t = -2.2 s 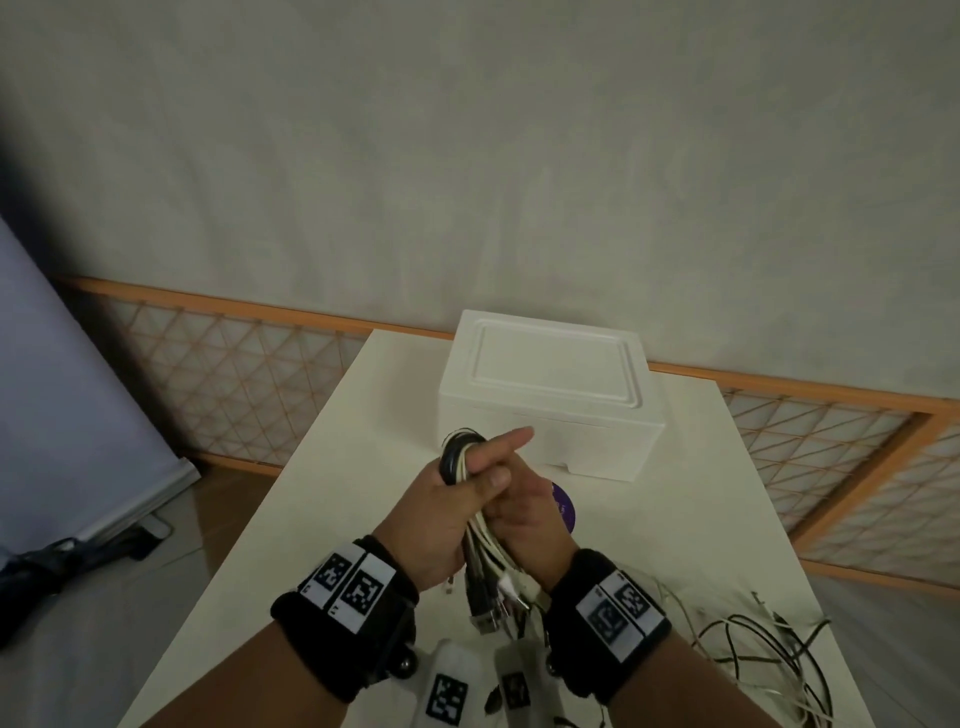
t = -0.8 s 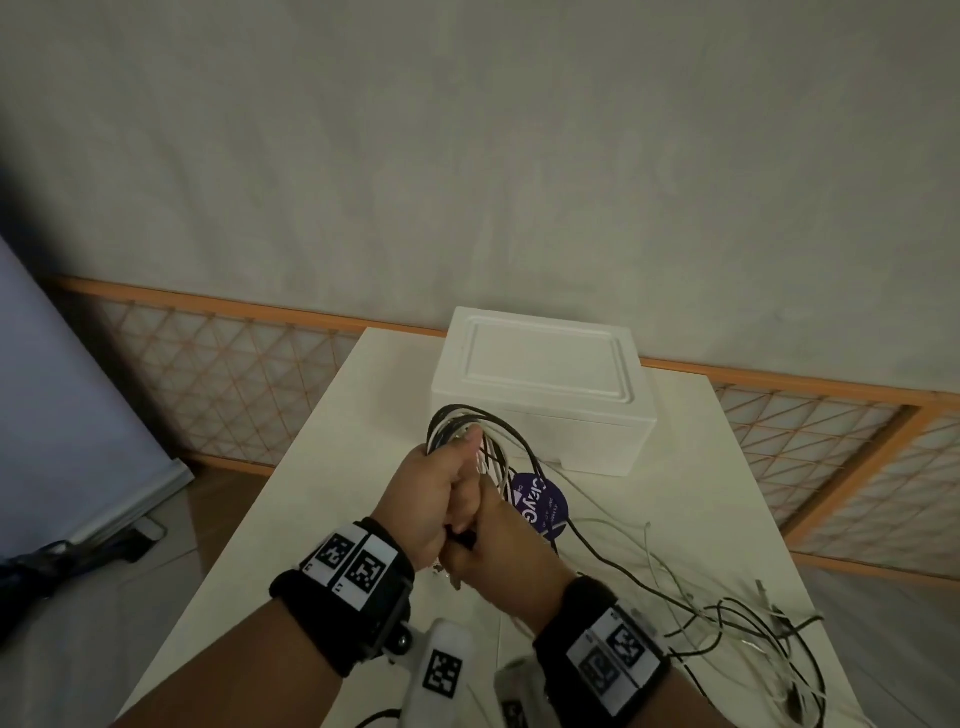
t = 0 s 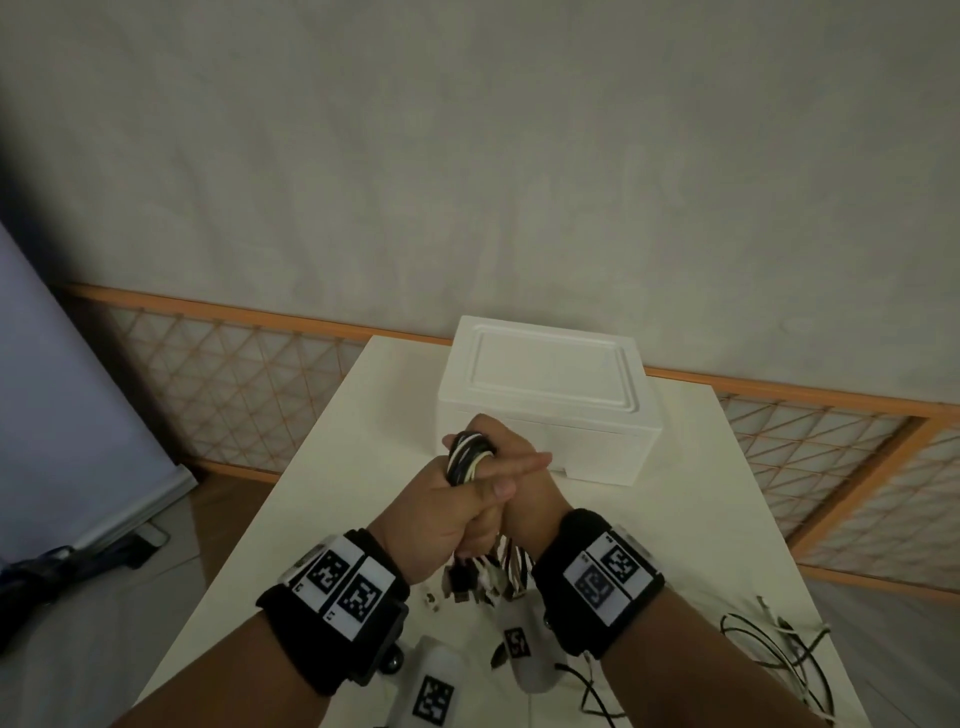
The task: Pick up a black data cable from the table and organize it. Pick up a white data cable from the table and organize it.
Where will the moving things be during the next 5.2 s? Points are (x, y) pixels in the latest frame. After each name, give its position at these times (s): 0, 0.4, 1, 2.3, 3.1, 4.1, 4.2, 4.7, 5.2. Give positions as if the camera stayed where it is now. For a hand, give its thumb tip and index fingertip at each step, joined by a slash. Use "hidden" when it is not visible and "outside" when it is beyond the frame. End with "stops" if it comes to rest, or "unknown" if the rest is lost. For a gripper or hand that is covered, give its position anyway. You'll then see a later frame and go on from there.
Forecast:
bundle of black and white data cables: (471, 462) (472, 504) (461, 491) (471, 506) (467, 456) (450, 466) (449, 471) (470, 484) (439, 516)
left hand: (516, 481)/(545, 459) (507, 493)/(552, 441) (470, 503)/(507, 452) (450, 494)/(437, 493) (426, 439)/(411, 446) (450, 466)/(434, 468) (457, 473)/(427, 476) (499, 532)/(448, 533) (424, 506)/(421, 509)

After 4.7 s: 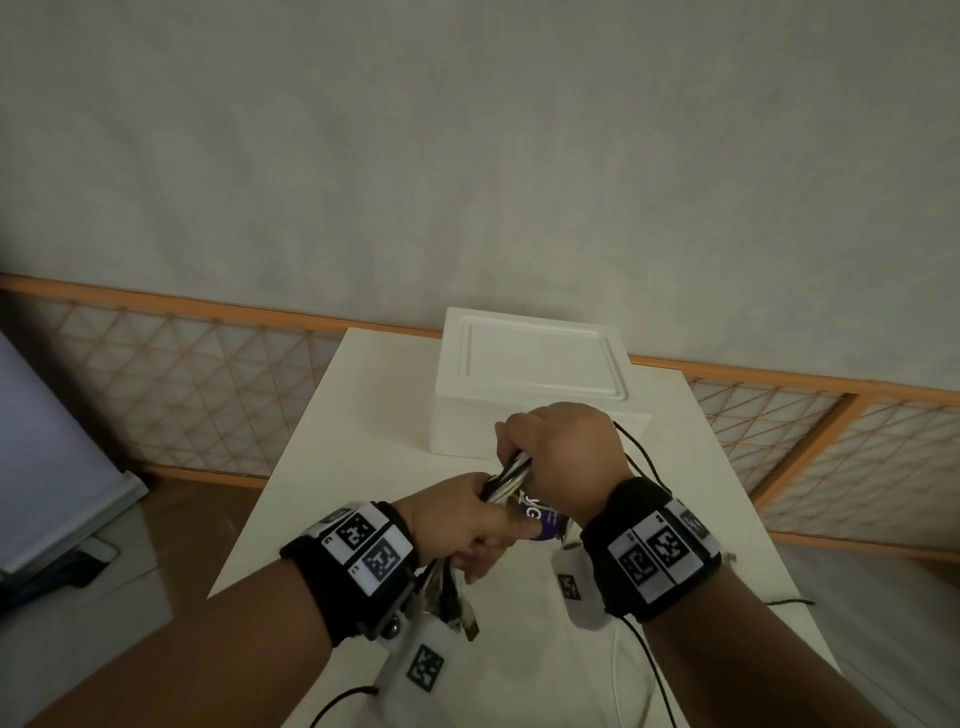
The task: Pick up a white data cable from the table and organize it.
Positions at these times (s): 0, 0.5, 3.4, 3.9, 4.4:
bundle of black and white data cables: (504, 483) (456, 514) (490, 480) (477, 475) (471, 472)
left hand: (541, 530)/(490, 534) (437, 505)/(435, 508) (531, 507)/(543, 436) (514, 502)/(525, 437) (514, 487)/(525, 442)
right hand: (514, 456)/(516, 465) (493, 542)/(504, 546) unknown

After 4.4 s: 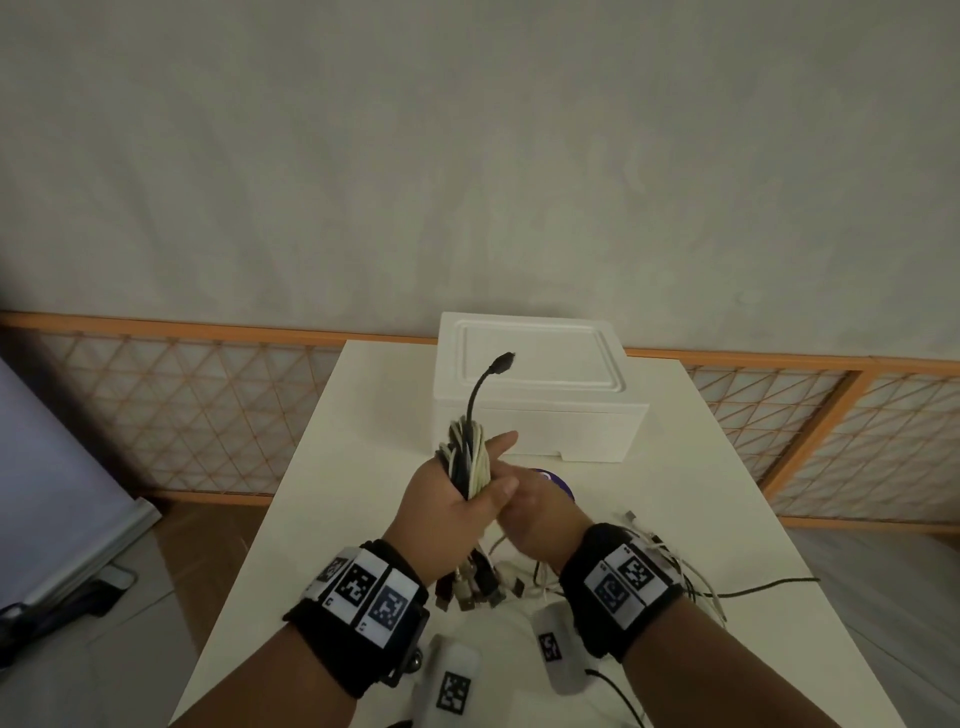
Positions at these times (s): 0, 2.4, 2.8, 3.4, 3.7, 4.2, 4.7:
bundle of black and white data cables: (468, 468) (477, 480) (481, 479) (454, 483) (442, 491) (486, 528) (485, 502)
left hand: (509, 479)/(517, 435) (519, 497)/(530, 441) (518, 496)/(528, 438) (483, 485)/(475, 462) (474, 490)/(456, 479) (514, 560)/(500, 570) (529, 530)/(506, 547)
right hand: (482, 497)/(469, 499) (480, 528)/(465, 527) unknown

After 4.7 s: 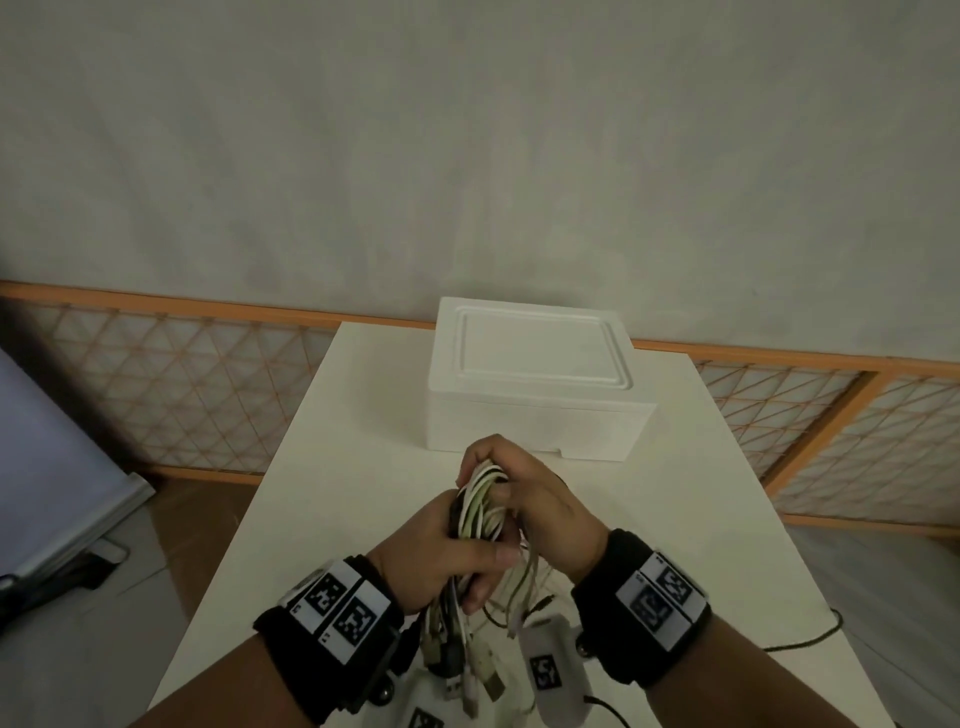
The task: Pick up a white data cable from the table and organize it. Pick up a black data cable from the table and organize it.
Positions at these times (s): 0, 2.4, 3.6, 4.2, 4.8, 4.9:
bundle of black and white data cables: (475, 518) (454, 527) (465, 472) (456, 484) (434, 492) (437, 495)
left hand: (523, 552)/(497, 569) (492, 496)/(517, 441) (508, 489)/(502, 422) (498, 502)/(508, 462) (465, 504)/(461, 499) (469, 502)/(466, 504)
right hand: (478, 483)/(464, 476) (483, 533)/(465, 499) (453, 518)/(448, 487) (475, 554)/(473, 559) (461, 557)/(486, 541) (456, 552)/(480, 533)

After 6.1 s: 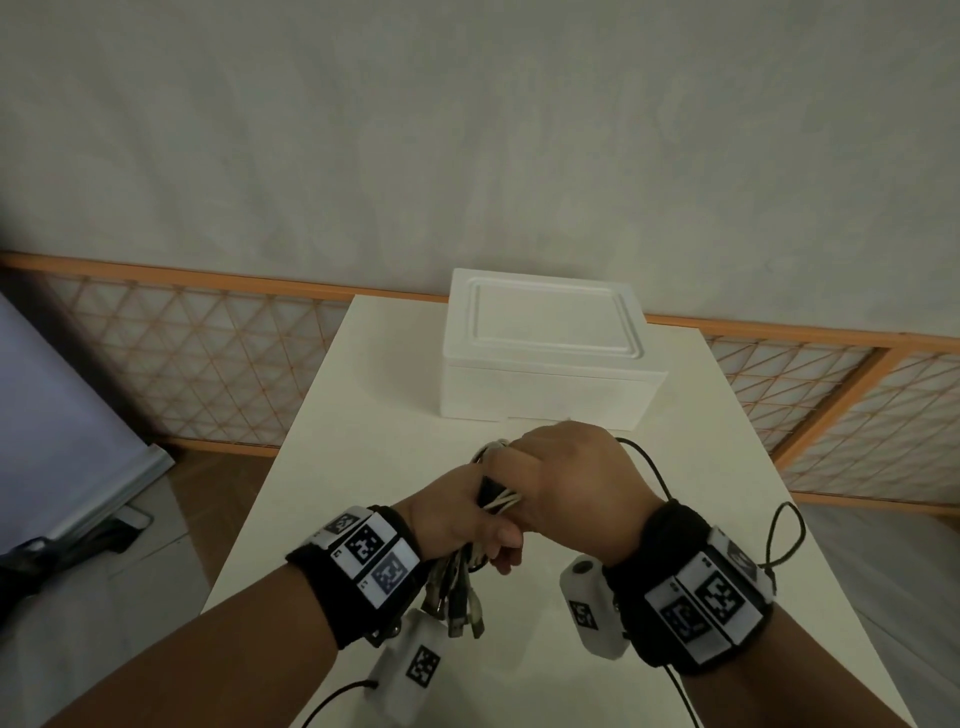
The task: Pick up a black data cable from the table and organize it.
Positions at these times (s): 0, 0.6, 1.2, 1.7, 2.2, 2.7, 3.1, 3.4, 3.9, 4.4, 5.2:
bundle of black and white data cables: (494, 495) (449, 487) (506, 504) (460, 474) (455, 473) (445, 443) (423, 451) (433, 441) (436, 461) (445, 462) (445, 463)
left hand: (539, 555)/(539, 515) (488, 444)/(497, 430) (495, 532)/(502, 523) (448, 502)/(446, 496) (455, 502)/(443, 505) (439, 472)/(433, 474) (403, 449)/(397, 446) (369, 442)/(362, 444) (419, 461)/(412, 470) (437, 458)/(426, 461) (432, 470)/(423, 472)
right hand: (499, 501)/(497, 476) (503, 547)/(549, 513) (487, 534)/(459, 442) (455, 542)/(490, 499) (488, 576)/(495, 552) (475, 494)/(465, 488) (538, 471)/(536, 454) (673, 459)/(661, 453) (479, 491)/(471, 473) (582, 520)/(558, 501) (505, 492)/(508, 452)

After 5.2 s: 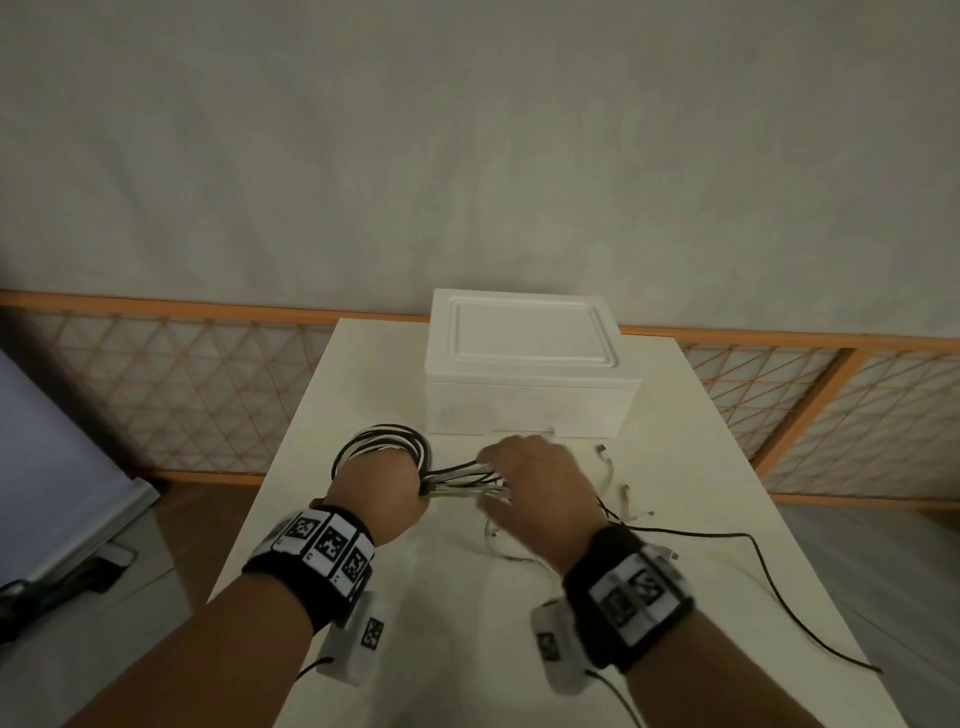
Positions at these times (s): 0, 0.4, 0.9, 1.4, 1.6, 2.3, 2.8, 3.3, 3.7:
bundle of black and white data cables: (429, 474) (424, 466) (428, 457) (403, 445) (442, 457) (457, 466) (484, 485) (503, 476) (519, 481)
left hand: (417, 482)/(408, 485) (420, 474)/(402, 489) (390, 461)/(380, 462) (366, 466)/(356, 461) (431, 468)/(419, 471) (437, 477)/(424, 483) (494, 502)/(476, 503) (534, 522)/(541, 521) (545, 517)/(557, 515)
right hand: (488, 499)/(489, 461) (546, 532)/(528, 493) (682, 544)/(676, 512) (669, 502)/(661, 494) (502, 480)/(514, 465) (605, 545)/(619, 468) (532, 501)/(532, 485) (515, 456)/(523, 449) (495, 433)/(515, 439)

